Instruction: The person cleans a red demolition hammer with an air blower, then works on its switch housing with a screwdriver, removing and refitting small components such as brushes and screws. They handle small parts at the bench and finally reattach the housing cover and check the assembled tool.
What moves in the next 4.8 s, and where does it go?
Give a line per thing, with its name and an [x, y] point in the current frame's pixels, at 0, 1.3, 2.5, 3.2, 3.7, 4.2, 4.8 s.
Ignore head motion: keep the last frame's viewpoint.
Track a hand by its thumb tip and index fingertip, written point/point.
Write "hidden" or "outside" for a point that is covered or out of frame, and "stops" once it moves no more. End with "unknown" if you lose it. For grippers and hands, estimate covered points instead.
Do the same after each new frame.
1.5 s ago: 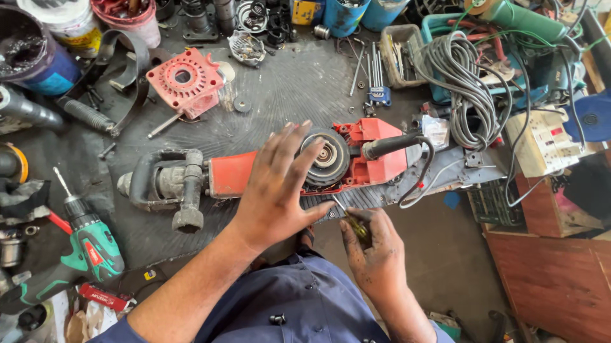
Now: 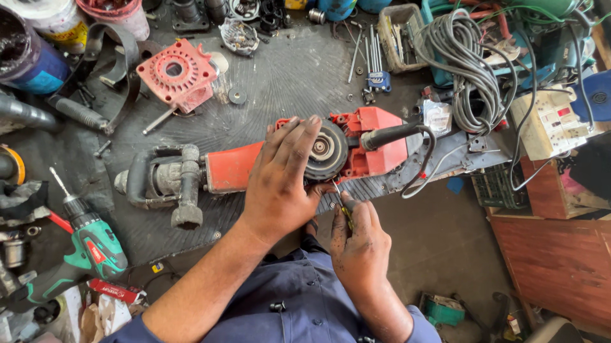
red demolition hammer: [272, 164] [296, 160] [281, 188] [312, 190] [317, 187] [307, 187] [301, 193]
small yellow screwdriver: [345, 210] [423, 109] [323, 188] hidden hidden [340, 246] [353, 250]
left hand: [336, 188]/[315, 119] [334, 194]/[291, 132] [322, 187]/[319, 171] [368, 261]/[358, 256] [355, 257]/[347, 257] [357, 270]/[348, 246] [375, 274]/[367, 255]
right hand: [338, 210]/[344, 196] [412, 120]/[414, 123] [334, 209]/[337, 171] [378, 243]/[330, 219] [378, 241]/[332, 216] [374, 236]/[344, 222] [372, 240]/[345, 230]

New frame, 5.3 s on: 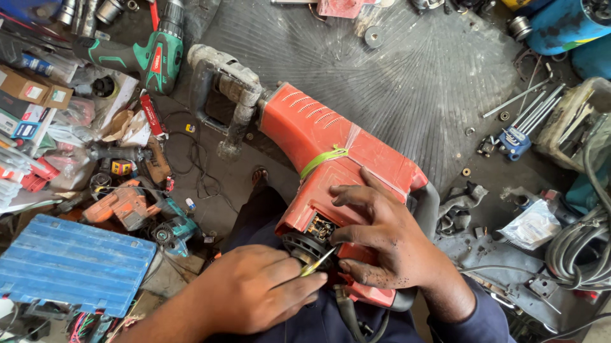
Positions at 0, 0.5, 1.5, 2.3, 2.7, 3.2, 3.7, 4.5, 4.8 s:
red demolition hammer: [327, 160] [327, 160] [345, 154] [387, 198] [375, 215] [368, 184] [332, 160] [340, 160] [342, 161]
small yellow screwdriver: [315, 264] [307, 248] [343, 201] [434, 189] [464, 185] stops
carbon brush with copper lead: hidden hidden [334, 235] [411, 95] stops
carbon brush with copper lead: hidden hidden hidden hidden hidden [457, 177] [334, 226] [330, 244] [339, 245]
left hand: [308, 300]/[319, 278] [302, 281]/[317, 251] [348, 237]/[350, 223] [473, 205]/[492, 218] [486, 245]/[480, 243] [460, 170]/[450, 160] [327, 229]/[335, 220] [324, 245]/[332, 242] [327, 248]/[338, 243]
right hand: [347, 268]/[336, 241] [344, 265]/[340, 241] [358, 264]/[355, 237] [366, 290]/[356, 258] [366, 290]/[351, 259] [361, 275]/[356, 247] [353, 272]/[345, 244] [355, 272]/[346, 244] [358, 272]/[350, 243]

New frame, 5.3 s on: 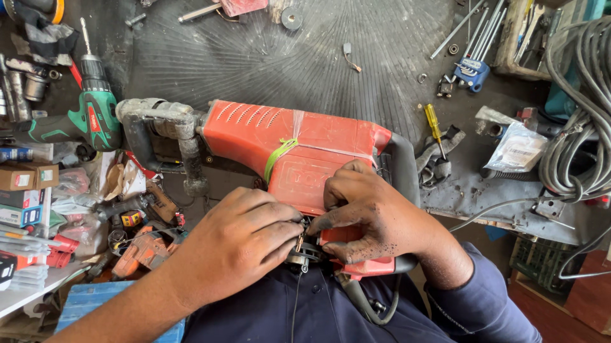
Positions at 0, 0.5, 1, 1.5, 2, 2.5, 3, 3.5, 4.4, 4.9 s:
red demolition hammer: [284, 151] [281, 149] [283, 149] [283, 148] [279, 150] [278, 153] [329, 146] [300, 158] [261, 148] [256, 143]
carbon brush with copper lead: [301, 238] [299, 235] [302, 227] [297, 229] [293, 231] hidden hidden hidden [283, 220] [287, 212]
left hand: [292, 248]/[296, 232] [302, 269]/[292, 232] [295, 240]/[293, 228] [286, 250]/[285, 239] [282, 245]/[275, 235] [271, 236]/[277, 222] unknown
right hand: [333, 258]/[313, 233] [332, 257]/[312, 230] [332, 258]/[314, 232] [333, 259]/[305, 221] [328, 251]/[314, 224] [295, 245]/[298, 223] [306, 220]/[295, 190] [311, 242]/[306, 221] [302, 232]/[301, 220] [302, 229]/[303, 215]

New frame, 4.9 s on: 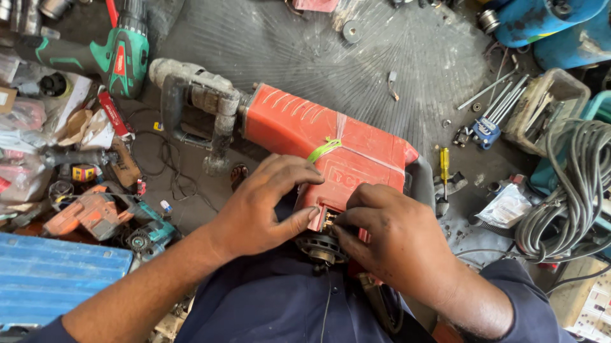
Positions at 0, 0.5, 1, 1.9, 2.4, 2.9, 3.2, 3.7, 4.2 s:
left hand: [314, 214]/[316, 178] [315, 209]/[297, 151] [307, 204]/[290, 170] [300, 207]/[289, 170] [300, 206]/[292, 175] [302, 206]/[303, 189] [302, 206]/[303, 188] [304, 208]/[303, 189] [301, 207]/[308, 192]

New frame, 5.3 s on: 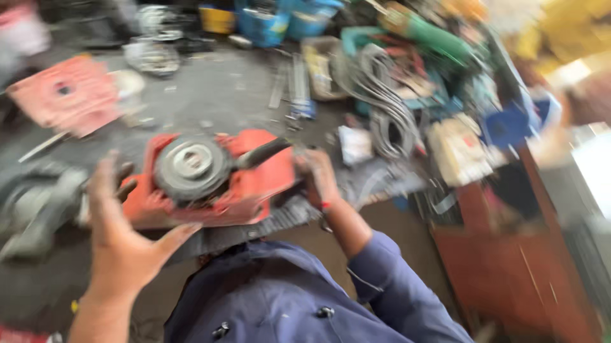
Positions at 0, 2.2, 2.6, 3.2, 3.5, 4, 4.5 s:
red demolition hammer: [167, 191] [352, 176] stops
hammer's grey power cord: hidden [356, 205] [374, 198] [361, 218] [449, 159] [444, 161] [461, 164]
right hand: [282, 171]/[287, 168] [482, 136]/[485, 135] [509, 143]/[507, 144] [457, 186]/[462, 181] [462, 179]/[467, 174] [470, 171]/[472, 168] [474, 174]/[472, 171]

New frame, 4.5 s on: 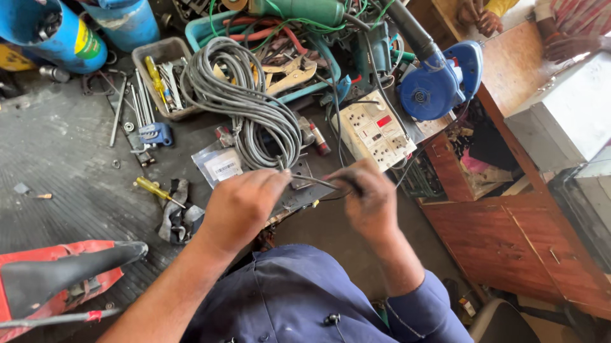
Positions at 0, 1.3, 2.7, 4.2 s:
hammer's grey power cord: [305, 179] [245, 238] [249, 240] [179, 258]
left hand: [279, 188]/[286, 171] [217, 306]/[216, 295] [174, 325]/[173, 312] outside
right hand: [342, 182]/[337, 179] [363, 111]/[369, 111] [356, 105]/[363, 101] outside/[35, 82]

